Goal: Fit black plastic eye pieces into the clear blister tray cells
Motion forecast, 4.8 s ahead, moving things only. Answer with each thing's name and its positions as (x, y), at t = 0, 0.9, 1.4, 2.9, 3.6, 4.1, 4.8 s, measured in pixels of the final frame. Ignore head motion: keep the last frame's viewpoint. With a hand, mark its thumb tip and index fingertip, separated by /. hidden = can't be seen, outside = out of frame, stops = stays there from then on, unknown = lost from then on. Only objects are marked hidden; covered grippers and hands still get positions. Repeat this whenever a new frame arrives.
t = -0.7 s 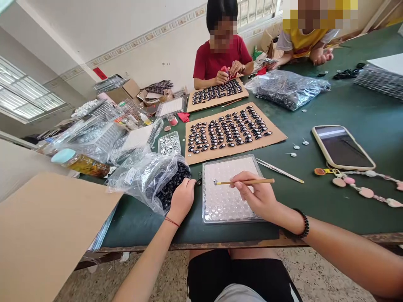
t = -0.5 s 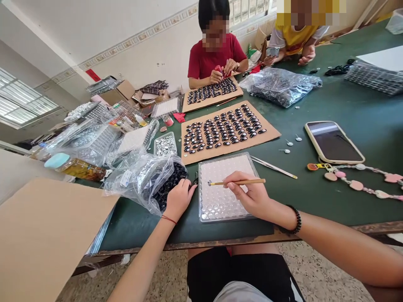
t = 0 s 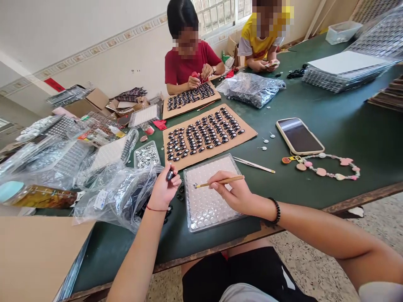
wooden picker stick with yellow tip: (220, 181) (220, 174) (220, 175) (218, 184) (217, 170) (220, 171) (223, 159)
black oval plastic eye piece: (169, 175) (193, 191) (201, 192) (201, 187) (199, 184) (179, 160) hidden
left hand: (171, 164)/(175, 169) (195, 179)/(201, 175) (204, 184)/(205, 186) (209, 188)/(209, 182) (202, 183)/(205, 182) (179, 157)/(181, 156) (186, 122)/(184, 123)
right hand: (213, 186)/(208, 186) (215, 176)/(211, 177) (215, 177)/(212, 177) (212, 186)/(210, 189) (216, 165)/(216, 171) (217, 167)/(218, 173) (222, 152)/(221, 161)

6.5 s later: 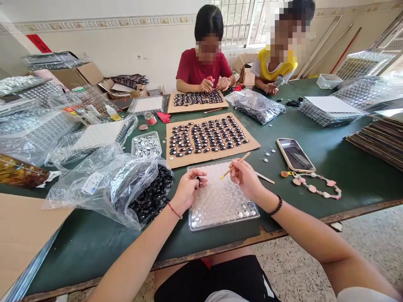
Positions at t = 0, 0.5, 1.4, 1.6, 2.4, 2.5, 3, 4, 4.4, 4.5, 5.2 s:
wooden picker stick with yellow tip: (236, 165) (232, 173) (231, 196) (236, 177) (233, 180) (233, 180) (239, 175) (237, 172) (239, 168) (244, 166) (239, 173)
black oval plastic eye piece: (198, 179) (200, 179) (200, 177) (201, 179) (205, 184) (204, 185) (203, 183) (202, 181) (202, 181) (198, 177) (202, 181)
small silver disc: hidden hidden (243, 210) (230, 195) (215, 185) (216, 185) (217, 177) (214, 178) (215, 176) (218, 171) (213, 178)
left hand: (198, 186)/(200, 176) (203, 182)/(204, 172) (204, 170)/(209, 171) (208, 173)/(209, 180) (215, 182)/(215, 191) (214, 181)/(213, 190) (207, 173)/(208, 179) (214, 179)/(216, 179) (214, 180)/(214, 178) (205, 173)/(207, 172) (212, 180)/(212, 179)
right hand: (234, 161)/(233, 167) (228, 169)/(230, 179) (230, 205)/(238, 206) (229, 183)/(234, 188) (226, 182)/(225, 186) (225, 182)/(225, 185) (231, 176)/(229, 181) (230, 170)/(230, 176) (233, 167)/(232, 173) (237, 164)/(235, 170) (232, 172)/(230, 177)

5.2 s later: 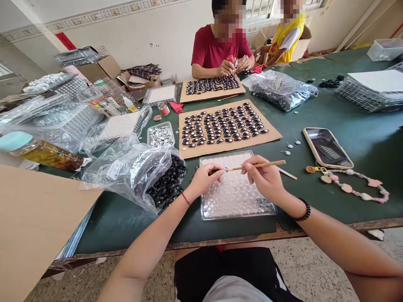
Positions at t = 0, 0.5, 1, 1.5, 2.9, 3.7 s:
wooden picker stick with yellow tip: (256, 165) (246, 177) (245, 178) (241, 177) (249, 158) (250, 151)
black oval plastic eye piece: (213, 172) (221, 174) (222, 175) (221, 176) (216, 172) (218, 168)
left hand: (224, 172)/(224, 171) (228, 179)/(229, 173) (228, 180)/(230, 174) (228, 179)/(230, 175) (225, 172)/(226, 171) (221, 166)/(224, 166)
right hand: (247, 165)/(245, 170) (238, 177)/(235, 179) (236, 179)/(235, 181) (234, 178)/(232, 179) (246, 153)/(244, 161) (244, 149)/(244, 157)

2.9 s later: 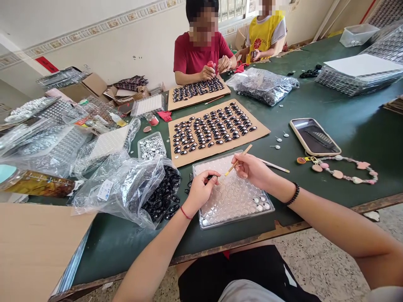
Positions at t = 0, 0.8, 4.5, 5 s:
wooden picker stick with yellow tip: (239, 160) (240, 152) (244, 176) (245, 173)
right hand: (235, 155)/(235, 163) (234, 151)/(235, 158) (236, 181)/(248, 185) (238, 181)/(249, 183)

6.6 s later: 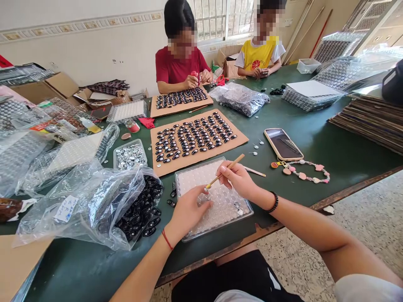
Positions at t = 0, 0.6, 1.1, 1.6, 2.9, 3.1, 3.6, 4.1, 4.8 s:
wooden picker stick with yellow tip: (225, 170) (227, 175) (231, 171) (229, 172) (226, 177) (229, 177) (221, 190) (222, 186) (220, 184)
black oval plastic eye piece: hidden hidden hidden (174, 172) hidden hidden hidden (192, 193) (187, 190)
left hand: (211, 200)/(210, 186) (207, 189)/(206, 184) (176, 174)/(174, 168) (180, 169)/(181, 164) (206, 188)/(205, 184) (207, 189)/(206, 186) (203, 190)/(207, 186) (202, 188)/(199, 198) (201, 186)/(199, 192)
right hand: (221, 167)/(218, 176) (221, 173)/(218, 181) (226, 169)/(222, 177) (221, 172)/(220, 180) (220, 178)/(219, 184) (220, 177)/(220, 184) (211, 193)/(212, 193) (213, 190)/(214, 192) (213, 187)/(215, 190)

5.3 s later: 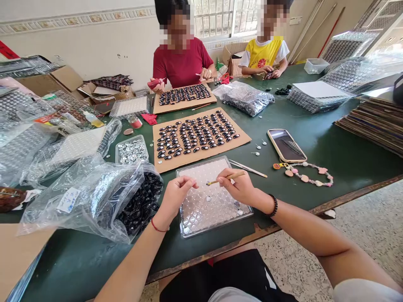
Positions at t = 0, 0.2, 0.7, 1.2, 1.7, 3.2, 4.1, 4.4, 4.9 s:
wooden picker stick with yellow tip: (227, 178) (227, 176) (228, 164) (225, 179) (219, 188) (225, 183) (225, 190) stops
black oval plastic eye piece: hidden hidden hidden hidden hidden (190, 180) (201, 189) stops
small silver disc: (208, 183) (208, 182) (209, 177) (202, 184) (201, 187) (204, 179) (204, 189) stops
left hand: (196, 179)/(197, 187) (199, 181)/(199, 188) (201, 185)/(203, 180) (202, 186)/(204, 180) (199, 185)/(197, 194) (192, 179)/(195, 178) (207, 193)/(209, 186) stops
right hand: (218, 179)/(218, 184) (219, 177)/(219, 183) (226, 159)/(225, 167) (218, 180)/(218, 184) (211, 192)/(212, 191) (215, 184)/(218, 186) (215, 192)/(216, 194) (214, 193)/(216, 194) (214, 189)/(215, 192)

